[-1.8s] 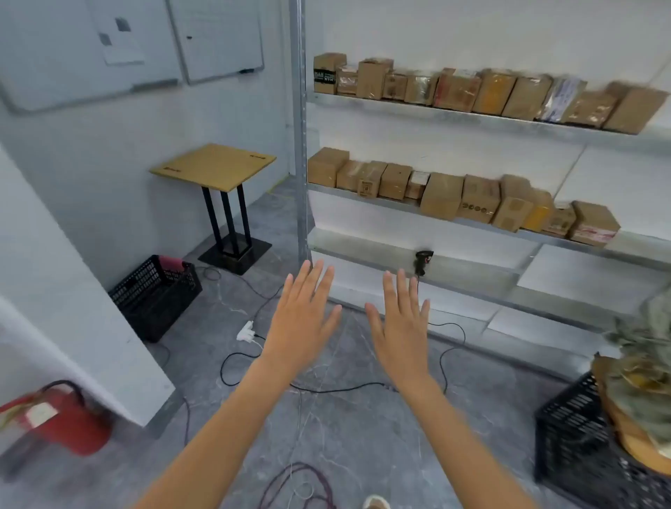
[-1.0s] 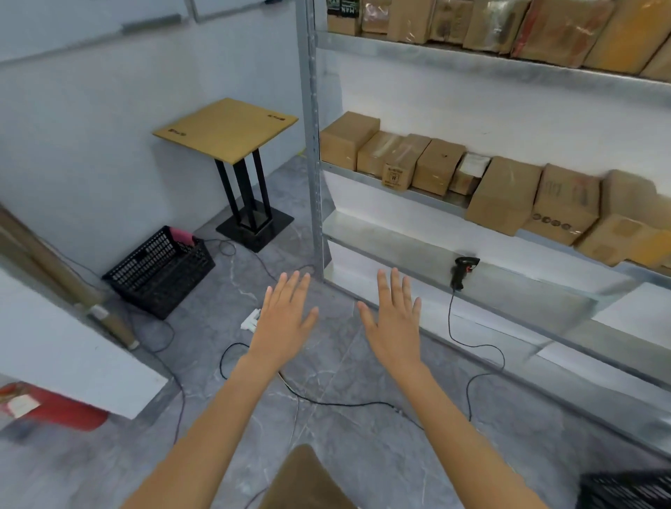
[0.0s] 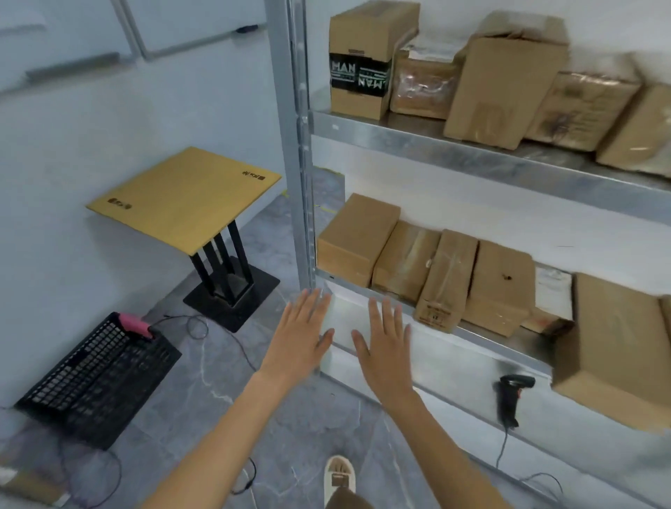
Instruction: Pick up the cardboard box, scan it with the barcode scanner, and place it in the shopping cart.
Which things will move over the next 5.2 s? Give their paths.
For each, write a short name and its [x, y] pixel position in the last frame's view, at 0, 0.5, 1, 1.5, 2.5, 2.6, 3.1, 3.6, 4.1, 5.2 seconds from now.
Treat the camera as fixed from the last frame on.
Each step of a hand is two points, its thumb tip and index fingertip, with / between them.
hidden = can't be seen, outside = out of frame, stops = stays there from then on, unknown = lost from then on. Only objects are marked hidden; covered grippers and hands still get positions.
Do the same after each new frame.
large cardboard box with white and blue label: [358, 237] [358, 237] [358, 237] [354, 239] [341, 262] [341, 263] [343, 263] [360, 245] [394, 244] [393, 273]
left hand: [330, 323]/[324, 286] [337, 273]/[336, 243] [336, 263]/[334, 236] [340, 250]/[334, 231] [313, 261]/[316, 243] [311, 263]/[314, 243] [307, 269]/[312, 245] [312, 257]/[320, 238] [346, 229]/[354, 210] [368, 251]/[378, 265]
right hand: [357, 326]/[377, 295] [352, 268]/[364, 240] [352, 262]/[358, 238] [349, 259]/[373, 234] [355, 267]/[367, 259] [361, 268]/[367, 261] [367, 270]/[369, 267] [353, 253]/[385, 235] [361, 253]/[419, 240] [377, 257]/[431, 230]

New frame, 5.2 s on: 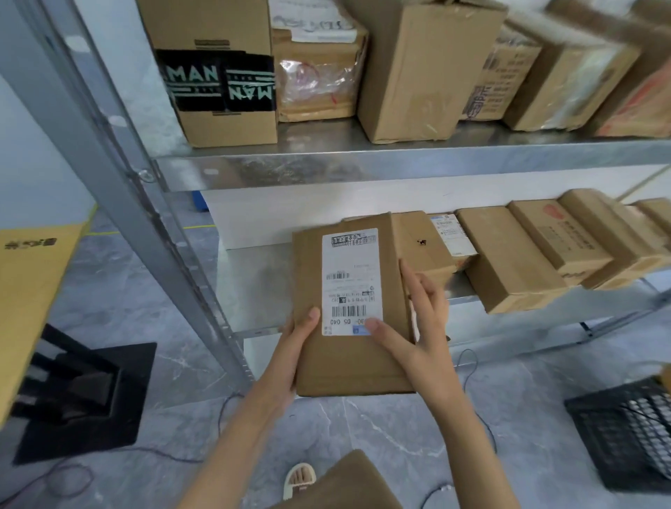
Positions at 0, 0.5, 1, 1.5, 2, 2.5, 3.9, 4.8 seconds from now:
large cardboard box with white and blue label: [351, 306] [462, 342] [596, 423] [582, 418] [521, 389] [499, 384] outside outside
black corded barcode scanner: [435, 322] [435, 322] [435, 322] [435, 322] [435, 322] [434, 315] outside outside
left hand: [328, 307]/[329, 305] [422, 338]/[432, 342] [550, 418]/[547, 424] [554, 401]/[535, 377] [488, 353]/[477, 339] [444, 327]/[435, 308] outside outside
right hand: [366, 322]/[400, 257] [488, 345]/[518, 294] [658, 434]/[648, 382] [619, 419]/[616, 394] [544, 391]/[548, 380] [519, 389]/[524, 380] outside outside

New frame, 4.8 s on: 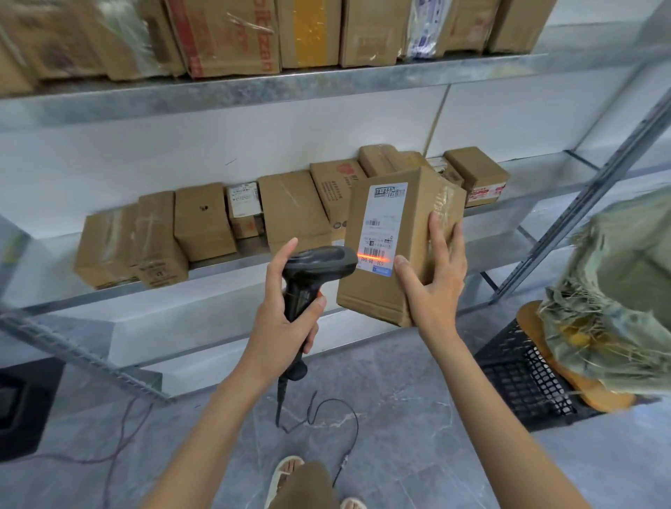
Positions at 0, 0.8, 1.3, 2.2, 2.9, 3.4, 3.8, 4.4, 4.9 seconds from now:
large cardboard box with white and blue label: [398, 245] [416, 233] [409, 175] outside outside outside outside outside outside
black corded barcode scanner: [306, 289] [311, 280] [325, 239] [575, 221] outside outside [668, 256] outside outside
left hand: [318, 295]/[299, 240] [323, 289]/[305, 231] [333, 252]/[322, 193] [569, 241]/[590, 191] outside outside [656, 269]/[670, 243] [668, 278]/outside [669, 283]/outside
right hand: [397, 257]/[434, 214] [405, 253]/[444, 210] [411, 235]/[451, 198] [621, 278]/outside outside outside [645, 336]/outside [642, 328]/outside [656, 343]/outside

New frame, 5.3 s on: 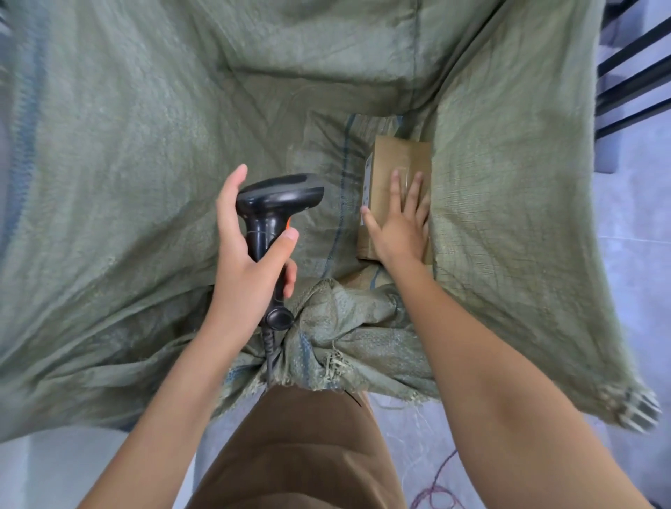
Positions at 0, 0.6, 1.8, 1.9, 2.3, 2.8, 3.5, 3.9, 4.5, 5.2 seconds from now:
black corded barcode scanner: [272, 227] [69, 245] hidden hidden hidden hidden outside outside outside outside
left hand: [291, 230]/[251, 162] [131, 233]/outside unknown
right hand: [365, 206]/[400, 171] [251, 152]/[277, 76] unknown

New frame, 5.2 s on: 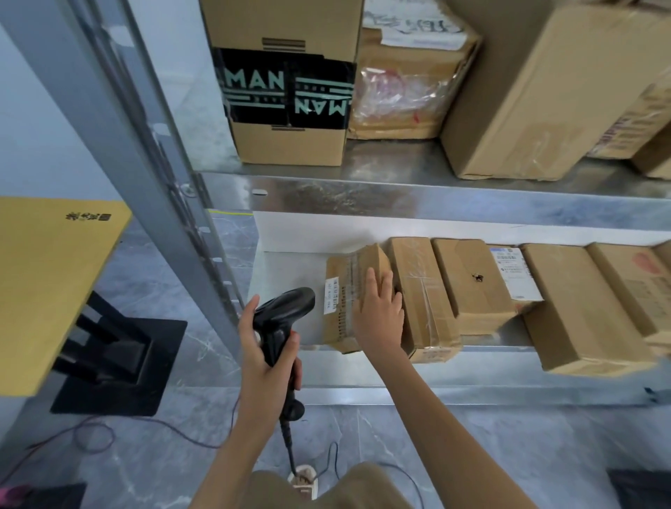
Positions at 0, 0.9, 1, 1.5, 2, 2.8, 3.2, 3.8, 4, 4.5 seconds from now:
small taped cardboard box with white label: [354, 298] [343, 310] [344, 315] [349, 326] [364, 331] outside outside outside outside outside
black corded barcode scanner: [279, 329] [260, 336] [262, 337] [267, 347] [275, 343] outside outside outside outside outside
left hand: [292, 335]/[266, 295] [272, 346]/[249, 301] [274, 349]/[256, 304] [273, 365]/[270, 309] [282, 367]/[273, 301] outside outside outside outside outside
right hand: [357, 295]/[373, 267] [341, 317]/[349, 283] [353, 326]/[347, 288] [369, 337]/[350, 297] [389, 345]/[364, 302] outside outside outside outside outside

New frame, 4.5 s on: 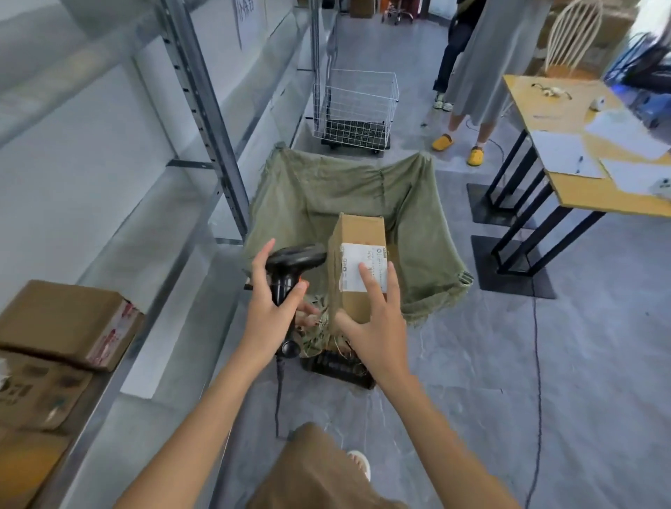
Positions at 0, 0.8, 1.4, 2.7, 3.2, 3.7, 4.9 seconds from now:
small taped cardboard box with white label: [359, 271] [356, 245] [327, 235] [349, 227] [346, 212] hidden hidden
black corded barcode scanner: [287, 280] [303, 218] [302, 216] [299, 214] [298, 218] [279, 204] hidden
left hand: [305, 280]/[278, 238] [312, 220]/[298, 196] [311, 217]/[295, 199] [307, 219]/[295, 198] [307, 224]/[296, 195] [283, 206]/[264, 170] unknown
right hand: [337, 313]/[359, 264] [339, 256]/[358, 241] [338, 257]/[327, 238] [350, 244]/[355, 225] [346, 224]/[351, 206] [316, 180]/[313, 150] unknown

